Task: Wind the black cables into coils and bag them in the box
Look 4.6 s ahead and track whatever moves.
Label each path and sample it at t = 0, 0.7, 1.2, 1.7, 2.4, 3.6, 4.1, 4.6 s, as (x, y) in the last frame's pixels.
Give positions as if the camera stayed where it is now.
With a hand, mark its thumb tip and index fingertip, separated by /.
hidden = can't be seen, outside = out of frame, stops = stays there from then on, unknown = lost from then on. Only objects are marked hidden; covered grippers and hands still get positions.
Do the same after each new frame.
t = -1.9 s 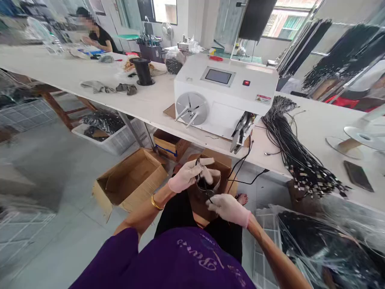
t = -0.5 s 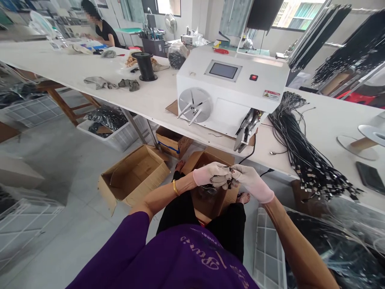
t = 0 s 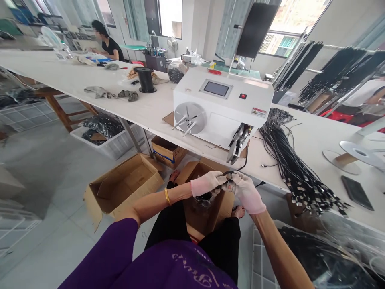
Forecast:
black cable: (228, 177) (235, 157) (240, 144) (241, 142) (239, 146) (207, 221) (210, 196) hidden
left hand: (231, 178)/(225, 183) (236, 154)/(233, 154) (237, 144)/(239, 143) (236, 144)/(238, 142) (235, 147)/(238, 145) (213, 216)/(212, 217) (216, 192)/(212, 195) (240, 190)/(237, 190)
right hand: (232, 173)/(230, 178) (240, 161)/(235, 161) (248, 145)/(244, 144) (245, 143)/(244, 143) (247, 144)/(248, 145) (208, 224)/(209, 212) (274, 178)/(272, 176) (292, 173)/(291, 174)

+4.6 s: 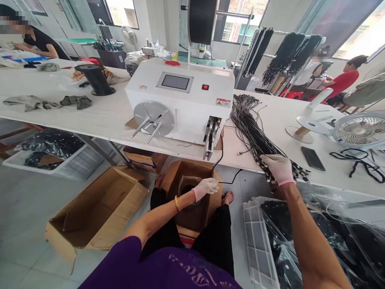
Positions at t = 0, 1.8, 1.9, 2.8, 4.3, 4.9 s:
black cable: (262, 157) (185, 212) (174, 208) (189, 191) (199, 172) (212, 137)
left hand: (220, 183)/(218, 183) (179, 215)/(191, 200) unknown
right hand: (261, 156)/(261, 157) (187, 207)/(186, 210) (184, 209)/(183, 214) (194, 190)/(187, 182) (210, 175)/(203, 177) (216, 136)/(216, 137)

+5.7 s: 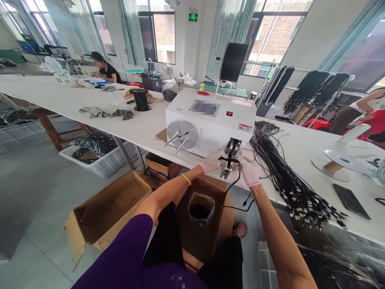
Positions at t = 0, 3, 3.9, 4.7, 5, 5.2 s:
black cable: hidden (194, 192) (185, 214) (208, 203) (214, 205) (217, 201)
left hand: (224, 162)/(226, 159) (185, 179)/(190, 175) (185, 201)/(197, 197) (211, 212)/(206, 216) (218, 200)/(213, 206) (218, 197)/(213, 201)
right hand: (238, 155)/(237, 159) (222, 217)/(220, 220) (195, 224)/(195, 231) (214, 205)/(208, 197) (213, 205)/(216, 207) (223, 199)/(224, 202)

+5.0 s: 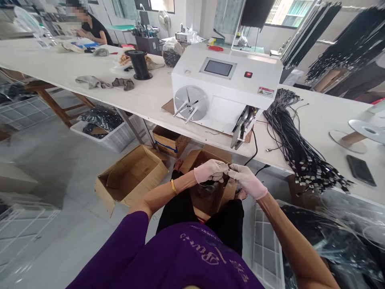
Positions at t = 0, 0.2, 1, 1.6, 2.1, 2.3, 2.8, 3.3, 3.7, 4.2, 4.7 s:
black cable: (227, 172) (231, 169) (236, 154) (244, 130) (245, 127) (244, 128) (240, 144) (220, 177) (216, 207) (213, 180) hidden
black cable: hidden hidden hidden hidden hidden hidden hidden hidden hidden (273, 150) (259, 165)
left hand: (232, 167)/(226, 173) (232, 165)/(226, 168) (240, 157)/(238, 156) (237, 131)/(242, 130) (236, 130)/(241, 128) (237, 128)/(242, 127) (236, 144)/(238, 139) (225, 177)/(224, 179) (223, 198)/(222, 203) (222, 171)/(218, 175) (254, 185)/(260, 173)
right hand: (226, 172)/(228, 174) (236, 166)/(237, 170) (247, 157)/(236, 158) (251, 132)/(246, 131) (251, 127)/(247, 127) (251, 127)/(248, 127) (248, 139)/(246, 136) (221, 183)/(223, 165) (214, 208)/(215, 195) (276, 154)/(272, 152) (257, 170)/(253, 171)

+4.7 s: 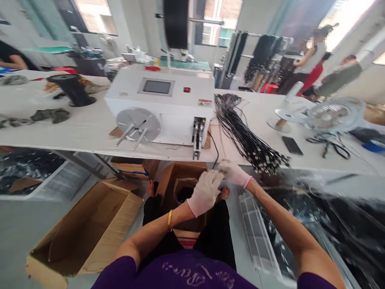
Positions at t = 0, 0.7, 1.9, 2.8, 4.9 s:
black cable: (219, 168) (167, 205) (164, 209) (187, 196) (199, 133)
left hand: (219, 191)/(221, 176) (151, 207)/(155, 186) (157, 202)/(170, 193) (183, 190)/(182, 196) (193, 139)/(196, 137)
right hand: (220, 173)/(218, 174) (197, 231)/(196, 234) (184, 210)/(183, 214) (185, 193)/(192, 197) (204, 134)/(202, 135)

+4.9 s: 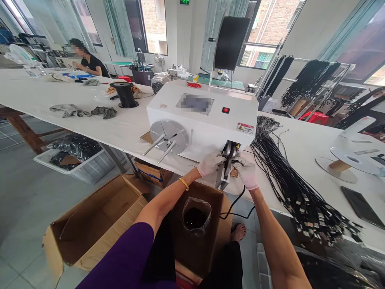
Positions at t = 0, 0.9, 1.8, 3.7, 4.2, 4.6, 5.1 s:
black cable: (229, 160) (211, 209) outside hidden hidden hidden hidden
black cable: hidden hidden hidden (283, 196) (224, 260) (185, 265) (169, 255)
left hand: (220, 163)/(225, 163) (204, 200)/(212, 208) (204, 277)/(203, 288) (222, 226)/(217, 230) (231, 250)/(228, 257) (176, 235)/(187, 225) (177, 258)/(193, 241)
right hand: (235, 163)/(232, 162) (218, 206)/(214, 197) outside/(198, 274) (286, 198)/(284, 199) (229, 260)/(224, 263) (210, 265)/(209, 270) outside

